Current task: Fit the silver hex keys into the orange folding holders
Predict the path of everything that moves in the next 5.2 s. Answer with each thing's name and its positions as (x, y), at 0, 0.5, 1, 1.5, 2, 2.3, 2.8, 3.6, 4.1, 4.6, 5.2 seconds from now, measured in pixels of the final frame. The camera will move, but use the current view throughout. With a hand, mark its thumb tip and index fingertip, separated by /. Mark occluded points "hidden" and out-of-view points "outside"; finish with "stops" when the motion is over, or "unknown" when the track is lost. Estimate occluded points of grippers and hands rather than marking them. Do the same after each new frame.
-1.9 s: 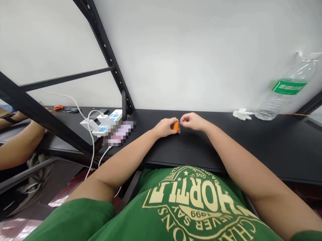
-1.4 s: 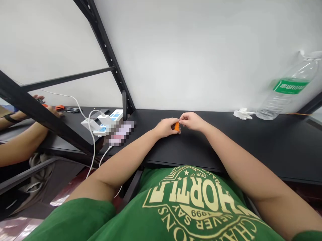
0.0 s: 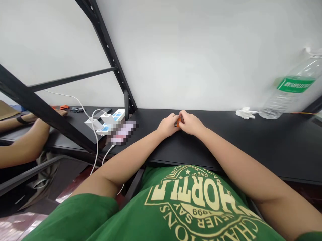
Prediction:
orange hex key holder: (179, 122) (187, 122) (192, 120) (197, 118) stops
left hand: (181, 127)/(181, 121) (173, 121)/(175, 117) unknown
right hand: (181, 122)/(180, 118) (188, 120)/(187, 119) (184, 119)/(183, 118) (182, 125)/(177, 120) (181, 126)/(177, 121) (178, 122)/(177, 123) (180, 126)/(177, 124) (180, 125)/(178, 119) (180, 125)/(177, 121) (180, 126)/(176, 124) (180, 124)/(178, 126)

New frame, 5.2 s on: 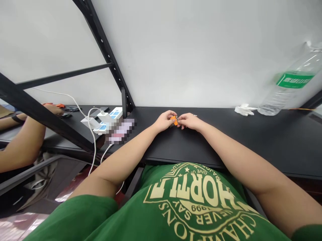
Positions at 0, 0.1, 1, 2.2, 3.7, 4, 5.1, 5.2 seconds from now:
left hand: (176, 120)/(176, 116) (177, 121)/(176, 117) (179, 121)/(175, 116) (178, 128)/(179, 122) (174, 128)/(176, 123) (175, 127)/(176, 124) (173, 126)/(171, 124) (173, 126)/(172, 124)
right hand: (178, 122)/(177, 123) (179, 122)/(177, 122) (177, 120)/(176, 118) (179, 121)/(179, 120) (184, 121)/(182, 121) (184, 118)/(184, 118) (188, 121)/(187, 121) (188, 121)/(188, 120)

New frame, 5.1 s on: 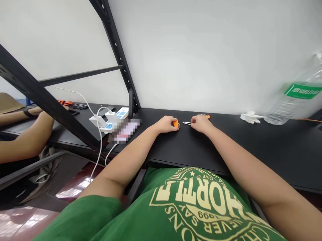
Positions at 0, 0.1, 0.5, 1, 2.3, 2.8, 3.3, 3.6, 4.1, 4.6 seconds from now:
right hand: (193, 125)/(192, 124) (193, 124)/(193, 124) (193, 124)/(191, 123) (187, 129)/(185, 123) (182, 128)/(183, 127) (190, 127)/(189, 127) (190, 126)/(188, 124) (187, 124)/(185, 123) (186, 128)/(183, 125) (191, 129)/(189, 127)

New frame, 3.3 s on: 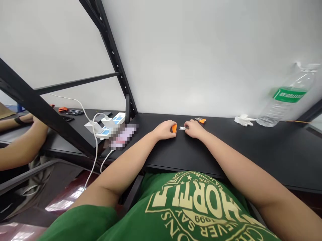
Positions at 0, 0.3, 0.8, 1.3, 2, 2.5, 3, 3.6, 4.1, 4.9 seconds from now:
right hand: (187, 130)/(185, 128) (183, 128)/(181, 127) (182, 132)/(180, 129) (188, 133)/(186, 131) (188, 132)/(184, 129) (182, 134)/(180, 131) (185, 135)/(185, 132) (185, 133)/(184, 129) (185, 131)/(182, 128) (187, 135)/(190, 134)

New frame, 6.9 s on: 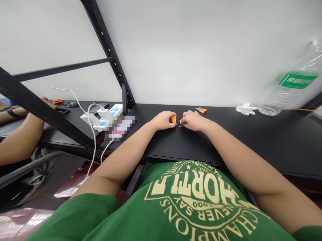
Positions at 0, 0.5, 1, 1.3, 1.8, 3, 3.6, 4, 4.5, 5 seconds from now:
long silver hex key: hidden hidden hidden hidden hidden (190, 119) (181, 112) stops
small silver hex key: (181, 126) (188, 125) (187, 126) (187, 125) (185, 124) hidden hidden hidden hidden hidden
right hand: (186, 124)/(184, 127) (189, 123)/(186, 121) (189, 124)/(187, 124) (190, 124)/(185, 123) (190, 124)/(189, 126) (193, 123)/(196, 121) (188, 113)/(186, 114) stops

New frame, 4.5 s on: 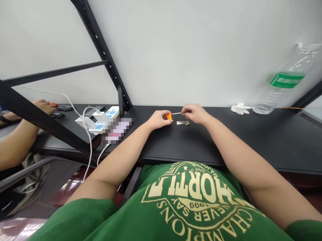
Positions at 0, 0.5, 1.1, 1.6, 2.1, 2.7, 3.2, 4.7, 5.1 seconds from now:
orange hex key holder: (169, 116) (170, 118) (174, 121) (172, 118) (170, 118) (170, 118) (173, 121) (170, 115) (170, 116)
silver hex key: (182, 122) (182, 122) (182, 122) (182, 122) (185, 120) (177, 114) (178, 117) hidden hidden
left hand: (172, 122)/(172, 118) (173, 123)/(173, 119) (176, 126)/(177, 121) (174, 124)/(177, 113) (172, 123)/(174, 115) (173, 123)/(174, 115) (175, 126)/(177, 118) (173, 119)/(176, 114) (173, 121)/(174, 112)
right hand: (184, 114)/(183, 116) (185, 113)/(182, 114) (180, 118)/(175, 118) (189, 122)/(187, 123) (190, 121)/(189, 120) (183, 114)/(180, 116) (181, 117)/(178, 119) (189, 125)/(188, 125) (190, 125)/(189, 124)

